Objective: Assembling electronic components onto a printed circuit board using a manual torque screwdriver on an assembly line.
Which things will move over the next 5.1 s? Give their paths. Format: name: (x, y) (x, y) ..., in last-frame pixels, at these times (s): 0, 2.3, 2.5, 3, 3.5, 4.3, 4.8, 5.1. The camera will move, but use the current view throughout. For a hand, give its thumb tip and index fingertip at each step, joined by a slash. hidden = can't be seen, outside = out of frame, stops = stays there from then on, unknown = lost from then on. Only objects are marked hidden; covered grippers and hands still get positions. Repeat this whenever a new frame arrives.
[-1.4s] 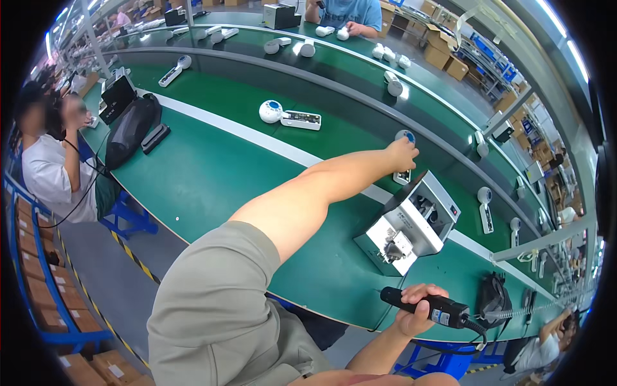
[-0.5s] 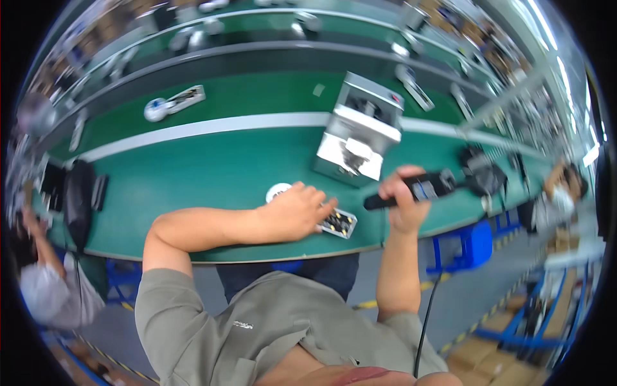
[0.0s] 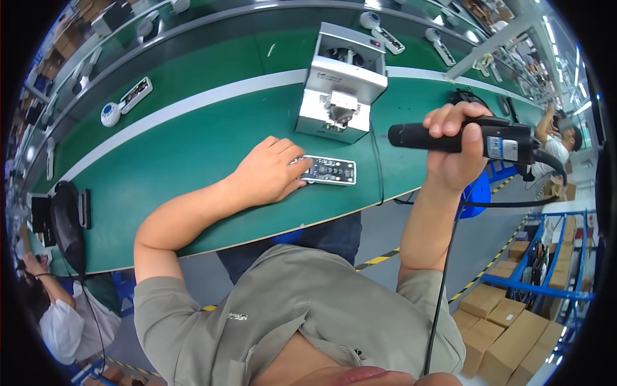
black electric screwdriver: (463, 140) (405, 87) (403, 88) (425, 133) (424, 132) (405, 82) (393, 99) (398, 101)
white handheld fan with exposed circuit board: (310, 168) hidden (327, 159) (329, 157) (332, 156) (331, 154) stops
right hand: (469, 125)/(466, 102) (408, 77)/(392, 64) (406, 81)/(387, 67) (434, 131)/(419, 109) (434, 134)/(418, 114) (415, 78)/(394, 60) (402, 92)/(385, 72) (415, 92)/(392, 71)

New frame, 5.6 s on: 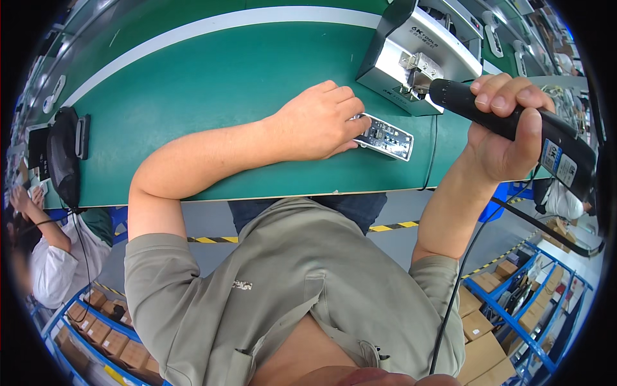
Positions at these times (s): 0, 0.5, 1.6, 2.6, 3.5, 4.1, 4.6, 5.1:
black electric screwdriver: (513, 122) (502, 140) (461, 176) (484, 155) (467, 143) (463, 141) (474, 131) (484, 150)
white handheld fan with exposed circuit board: (369, 130) (365, 130) (357, 132) stops
left hand: (353, 139)/(361, 121) (346, 139)/(357, 122) (340, 142)/(354, 125) (339, 142)/(352, 124) (338, 146)/(351, 127) stops
right hand: (534, 120)/(523, 94) (531, 142)/(521, 98) (459, 182)/(450, 145) (499, 148)/(495, 109) (485, 144)/(470, 100) (452, 127)/(442, 102) (458, 110)/(445, 80) (505, 145)/(496, 92)

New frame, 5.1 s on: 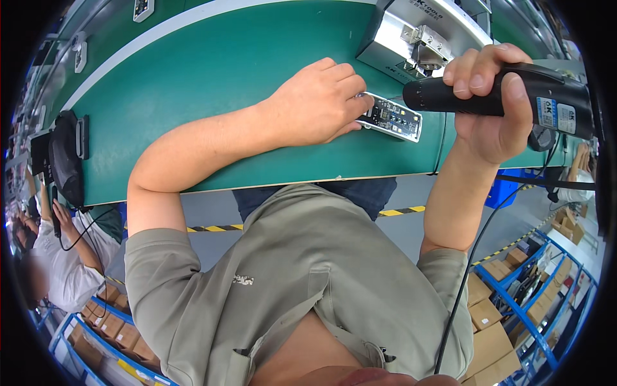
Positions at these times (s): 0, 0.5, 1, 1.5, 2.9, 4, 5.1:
black electric screwdriver: (497, 98) (532, 107) (515, 99) (490, 99) (488, 107) (513, 123) (517, 142)
white handheld fan with exposed circuit board: (373, 110) (372, 115) (371, 113) (371, 115) hidden (145, 28) outside
right hand: (516, 94)/(498, 43) (572, 109)/(565, 79) (543, 110)/(528, 64) (486, 85)/(478, 47) (497, 96)/(485, 58) (525, 118)/(521, 95) (522, 128)/(523, 111)

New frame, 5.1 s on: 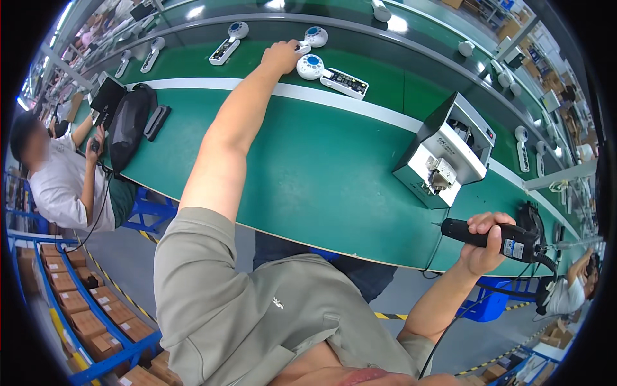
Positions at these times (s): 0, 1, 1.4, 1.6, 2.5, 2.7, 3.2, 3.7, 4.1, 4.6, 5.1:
black electric screwdriver: (491, 237) (497, 205) (468, 215) (464, 213) (472, 217) (462, 213) (458, 206) (455, 205) (471, 210) (490, 203) (453, 231)
white handheld fan with exposed circuit board: (302, 46) (397, 225) stops
left hand: (299, 52)/(294, 44) (381, 229)/(400, 210) (377, 223)/(393, 201) stops
right hand: (496, 227)/(498, 215) (502, 198)/(500, 181) (479, 212)/(476, 183) (473, 208)/(470, 181) (489, 213)/(489, 181) (471, 208)/(470, 178) (465, 203)/(460, 178) (455, 209)/(451, 186) (474, 209)/(475, 183) (498, 203)/(494, 178) (460, 235)/(459, 207)

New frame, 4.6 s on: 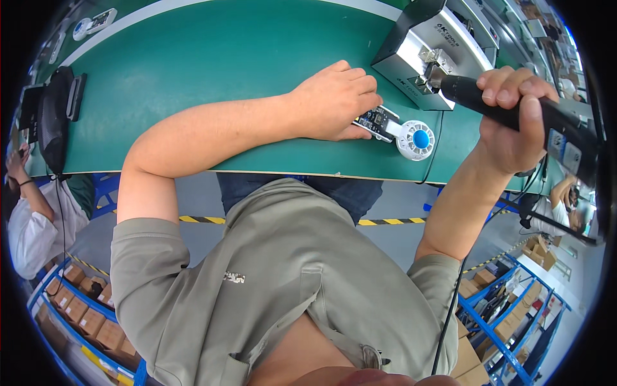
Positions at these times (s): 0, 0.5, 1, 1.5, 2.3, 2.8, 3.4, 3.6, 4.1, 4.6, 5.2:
black electric screwdriver: (520, 115) (476, 146) (467, 147) (528, 129) (458, 100) (450, 91) (521, 134) (527, 125) (503, 124) (449, 122) (446, 119)
left hand: (362, 130)/(377, 103) (362, 129)/(376, 103) (361, 130)/(374, 102) (343, 123)/(355, 87) (345, 130)/(351, 101) (346, 130)/(353, 102) (348, 129)/(351, 97) (348, 128)/(350, 98) (350, 128)/(353, 97) (350, 127)/(348, 98) (350, 128)/(348, 99)
right hand: (529, 118)/(526, 85) (485, 152)/(485, 114) (469, 156)/(469, 119) (549, 127)/(539, 105) (478, 101)/(461, 57) (454, 89)/(436, 59) (552, 145)/(548, 114) (552, 131)/(544, 105) (528, 122)/(521, 91) (457, 126)/(451, 79) (468, 133)/(462, 93)

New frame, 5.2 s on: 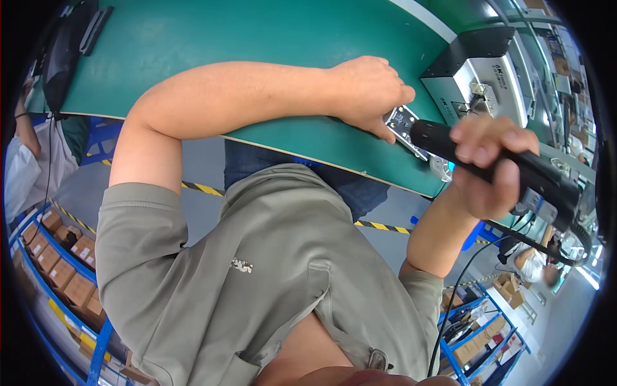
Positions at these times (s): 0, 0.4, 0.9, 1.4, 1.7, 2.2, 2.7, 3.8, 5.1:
black electric screwdriver: (496, 164) (521, 212) (507, 189) (499, 173) (504, 175) (508, 185) (506, 174) stops
white handheld fan with exposed circuit board: (417, 141) (419, 148) (378, 35) outside outside stops
left hand: (382, 132)/(389, 104) (395, 143)/(410, 115) (359, 55)/(379, 22) outside outside (363, 55)/(354, 36) (361, 105)/(348, 87) (338, 109)/(323, 97) unknown
right hand: (510, 182)/(517, 149) (533, 209)/(538, 193) (502, 176)/(511, 165) (483, 155)/(499, 151) (489, 156)/(505, 152) (502, 168)/(513, 162) (499, 154)/(507, 149) (503, 154)/(512, 149) (505, 158)/(512, 149)

